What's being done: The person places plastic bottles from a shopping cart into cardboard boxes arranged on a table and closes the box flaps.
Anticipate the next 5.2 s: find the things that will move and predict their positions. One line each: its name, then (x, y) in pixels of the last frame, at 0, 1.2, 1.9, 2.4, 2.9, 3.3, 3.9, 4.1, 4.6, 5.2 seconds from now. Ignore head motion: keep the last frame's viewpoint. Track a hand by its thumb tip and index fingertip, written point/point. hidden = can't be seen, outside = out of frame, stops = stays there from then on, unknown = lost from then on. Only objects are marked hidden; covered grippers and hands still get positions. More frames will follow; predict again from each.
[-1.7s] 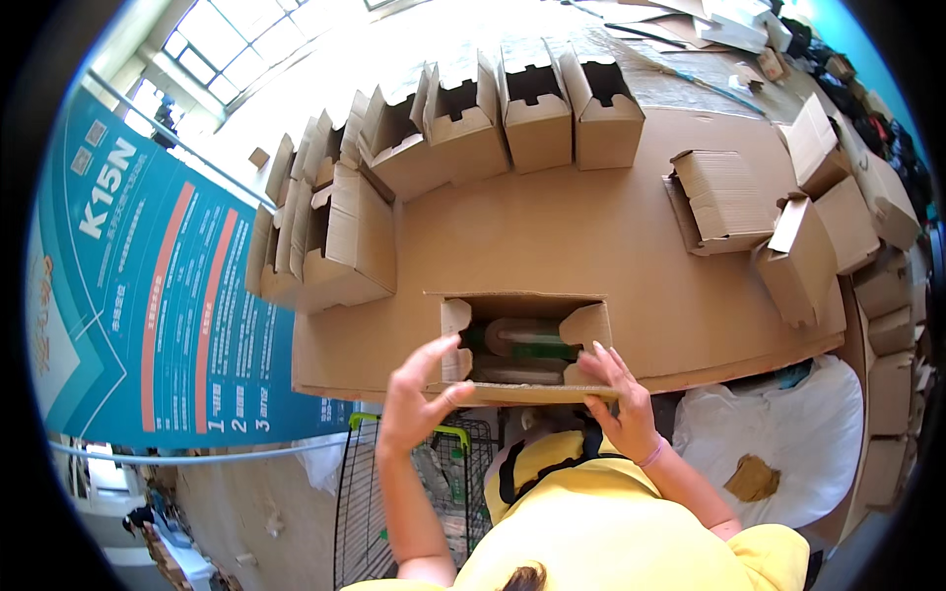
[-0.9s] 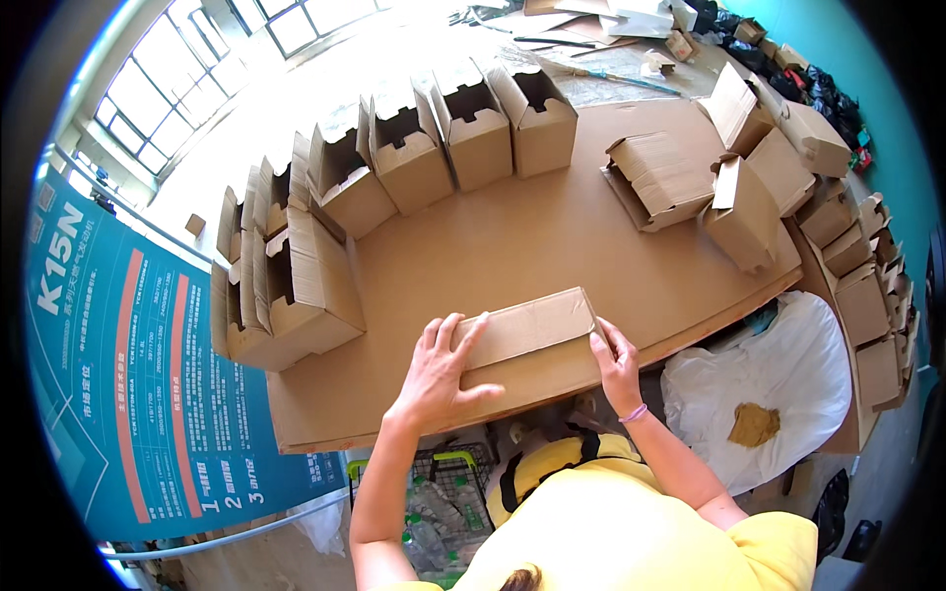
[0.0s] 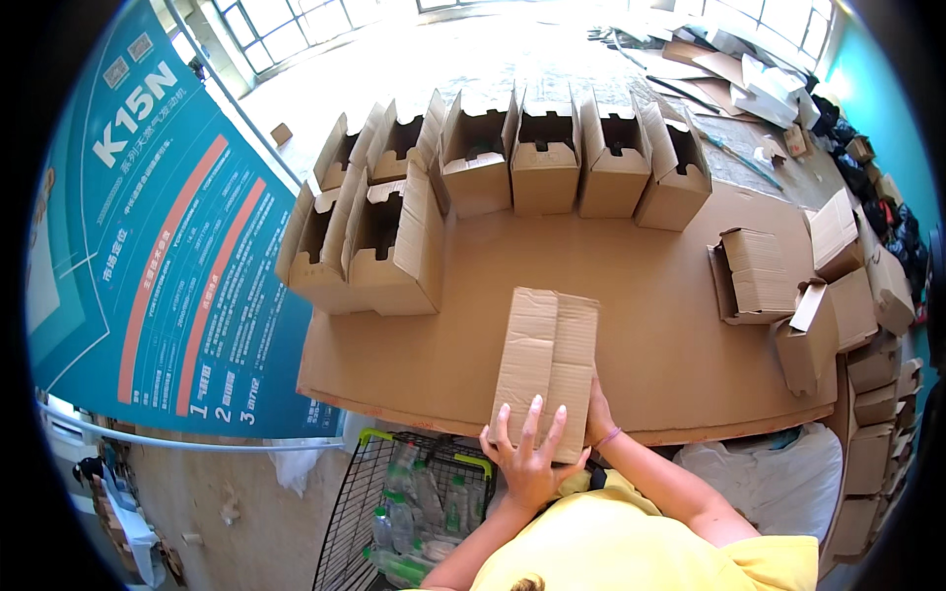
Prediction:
brown cardboard box: (544, 372) (471, 242) stops
narrow brown cardboard box: (804, 340) (804, 340) (787, 334) (833, 323) (637, 387) (594, 394) (595, 392) (593, 393) (608, 386) (617, 381)
left hand: (583, 448)/(562, 415) (486, 264)/(463, 239) (503, 382)/(492, 363) (532, 376)/(528, 365) (528, 410)/(525, 398) (434, 488)/(432, 482) (467, 412)/(468, 404) (469, 413)/(468, 404) (430, 522)/(423, 524) (483, 512)/(453, 500)
right hand: (588, 368)/(572, 359) (686, 395)/(694, 374) (814, 376)/(807, 378) (838, 363)/(836, 360) (686, 428)/(681, 420) (645, 427)/(650, 424) (637, 422)/(641, 420) (636, 422)/(639, 421) (652, 420)/(650, 413) (654, 424)/(655, 417)

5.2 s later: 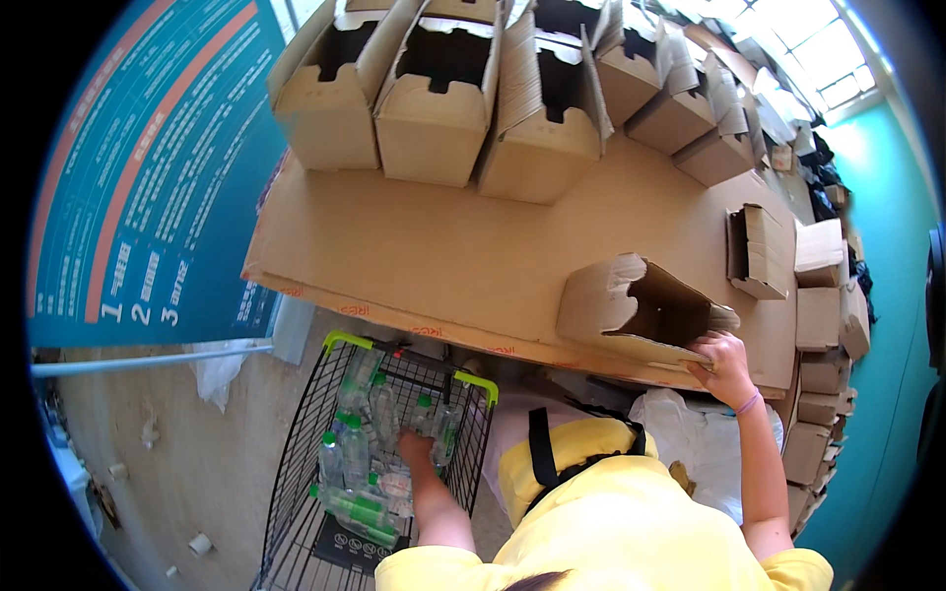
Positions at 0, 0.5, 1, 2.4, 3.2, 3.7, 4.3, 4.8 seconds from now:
narrow brown cardboard box: (643, 313) (647, 312) (656, 312) (663, 313) (762, 321) (789, 324) stops
clear plastic bottle with green cap: (418, 423) (415, 423) (415, 427) (752, 289) (554, 223) (525, 217) (570, 243) (563, 252)
left hand: (436, 439)/(401, 424) (429, 436)/(400, 414) (430, 439)/(403, 412) (763, 310)/(769, 232) (575, 256)/(597, 223) (554, 234)/(566, 207) (593, 249)/(593, 223) (595, 255)/(586, 229)
right hand: (688, 365)/(689, 358) (681, 363)/(684, 355) (676, 365)/(679, 356) (663, 357)/(671, 352) (755, 372)/(755, 368) (787, 360)/(788, 361) (813, 247)/(819, 253) (830, 271)/(820, 276)

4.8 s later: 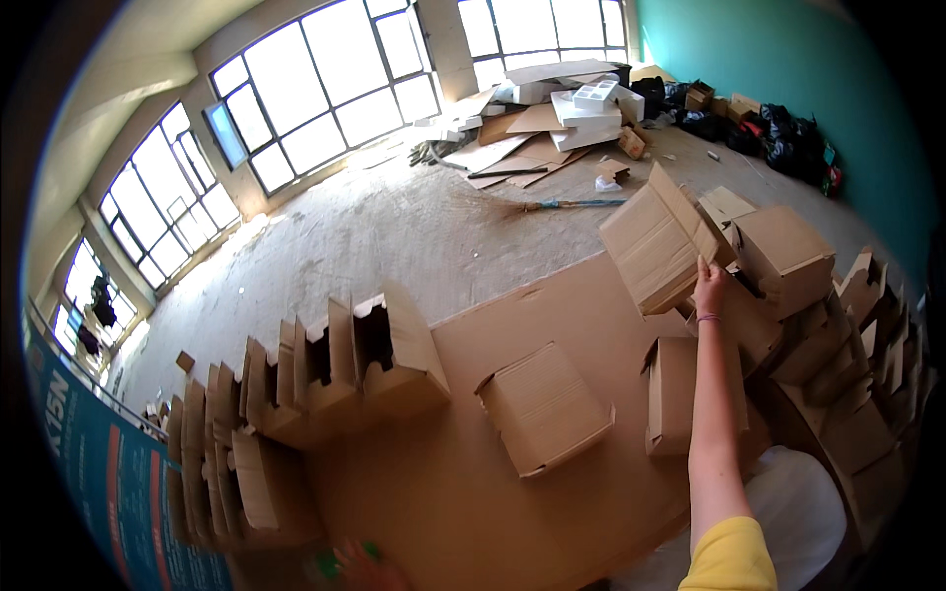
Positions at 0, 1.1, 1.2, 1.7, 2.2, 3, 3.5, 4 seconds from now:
wide brown cardboard box: (665, 241) (398, 583) (396, 583) (406, 586) (390, 582) (402, 567) (415, 564) (401, 569)
clear plastic bottle with green cap: (340, 563) (304, 570) (285, 580) outside (453, 556) hidden hidden hidden
left hand: (372, 548)/(353, 537) (305, 560)/(288, 544) (257, 566)/(251, 553) outside/(383, 573) (441, 555)/(442, 550) outside outside outside
right hand: (699, 253)/(698, 270) outside outside outside outside outside outside/(468, 585) outside

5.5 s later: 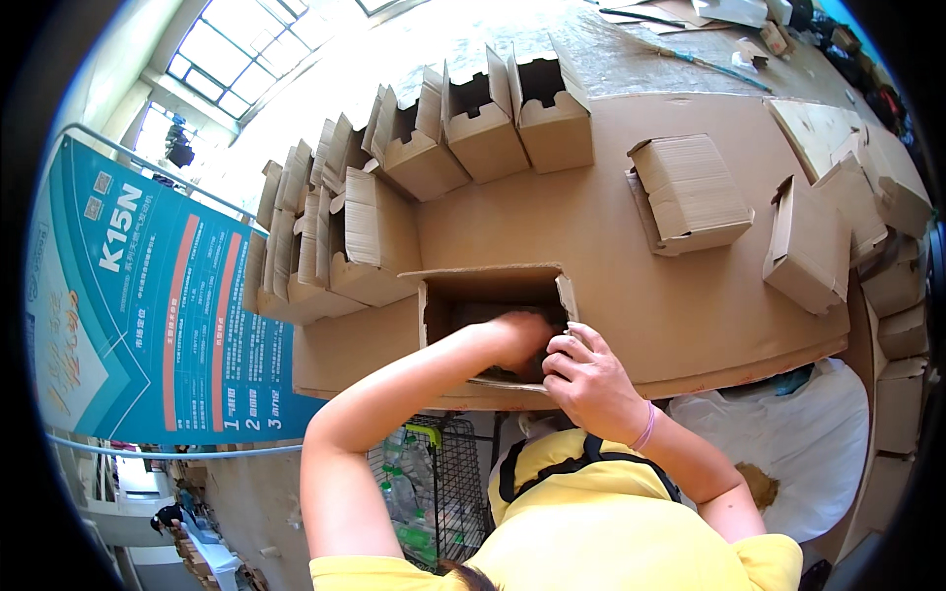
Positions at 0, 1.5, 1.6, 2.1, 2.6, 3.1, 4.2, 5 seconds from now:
wide brown cardboard box: (495, 328) (511, 332) (512, 331) (455, 300) (421, 212) (434, 222) (425, 218) (427, 229)
small brown cardboard box: (689, 194) (689, 194) (689, 194) (689, 194) (689, 194) (689, 194) (698, 220) (546, 353)
left hand: (526, 374)/(544, 347) (477, 346)/(475, 279) (478, 350)/(477, 283) (493, 370)/(458, 329) (467, 253)/(431, 231) (452, 248)/(419, 226) (461, 247)/(427, 223) (393, 466)/(385, 463)
right hand: (556, 391)/(554, 386) (584, 367)/(610, 340) (583, 374)/(607, 348) (509, 264)/(513, 257) (498, 301)/(499, 279) (700, 296)/(716, 273) (738, 225)/(737, 223) (573, 314)/(571, 309)

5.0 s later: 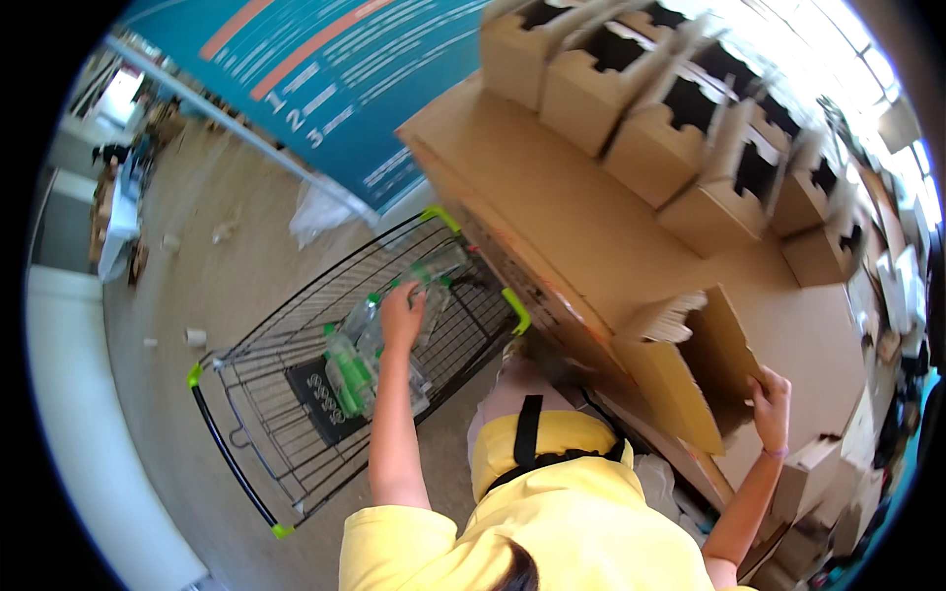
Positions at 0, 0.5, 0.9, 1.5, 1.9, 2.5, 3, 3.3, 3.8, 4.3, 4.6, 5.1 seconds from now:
small brown cardboard box: (692, 366) (709, 374) (712, 381) (690, 376) (705, 375) (701, 406) (713, 381) (733, 398) (727, 392) (715, 396) (721, 396) (709, 397)
clear plastic bottle with green cap: (347, 359) (347, 359) (347, 352) (384, 336) (551, 271) (760, 406) (759, 406) (759, 407) (758, 407) (747, 409) hidden hidden
left hand: (423, 298)/(415, 286) (394, 387)/(379, 401) (373, 373)/(346, 374) (388, 338)/(396, 327) (563, 341)/(575, 240) (704, 401)/(744, 369) (696, 390)/(708, 365) (715, 400)/(743, 380) (691, 389)/(705, 359) (672, 396)/(671, 383) (693, 391)/(730, 348) (668, 398)/(734, 372)
right hand: (753, 377)/(753, 371) (769, 384)/(768, 378) (766, 405)/(767, 395) (752, 400)/(757, 384) (751, 388)/(750, 380) (742, 385)/(741, 384) (748, 370)/(746, 369) (771, 387)/(770, 375) (733, 441)/(757, 424) (720, 439)/(738, 420) (729, 413)/(769, 402) (722, 431)/(721, 414)

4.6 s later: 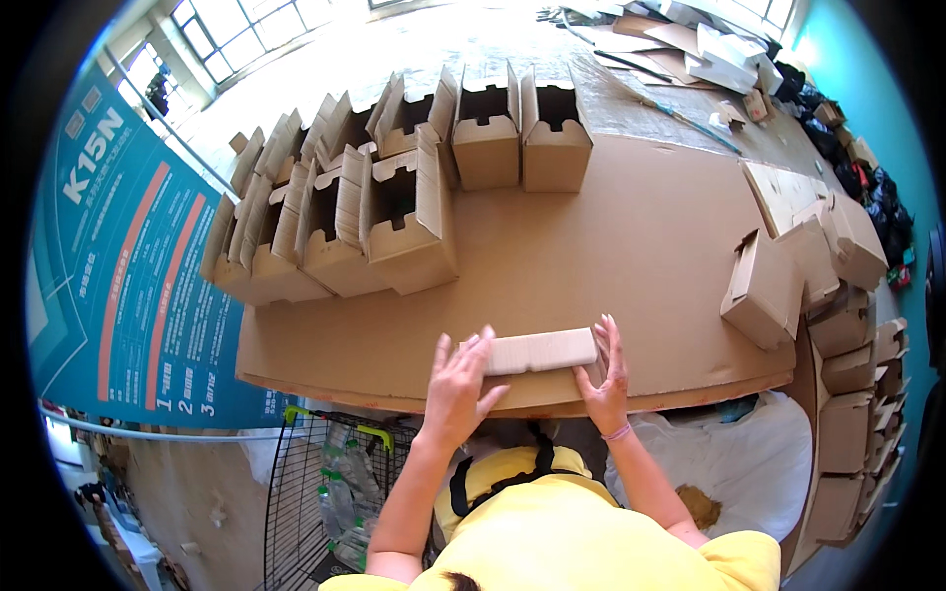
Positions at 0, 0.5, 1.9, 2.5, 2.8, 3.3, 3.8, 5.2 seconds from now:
narrow brown cardboard box: (763, 291) (763, 291) (763, 291) (763, 291) (763, 299) (745, 286) (573, 306) (487, 335)
small brown cardboard box: (538, 369) (548, 371) (253, 317) stops
left hand: (506, 391)/(492, 338) (512, 405)/(530, 342) (275, 340)/(253, 313) (362, 372)/(343, 354) (389, 375)/(377, 355) (393, 375)/(382, 357) (375, 407)/(374, 397) (379, 498)/(364, 486)
right hand: (579, 365)/(603, 321) (599, 377)/(599, 359) (320, 355)/(327, 350) (715, 340)/(728, 332) (780, 325)/(795, 346) (756, 310)/(757, 312) (605, 373)/(599, 352) (522, 370)/(504, 359)

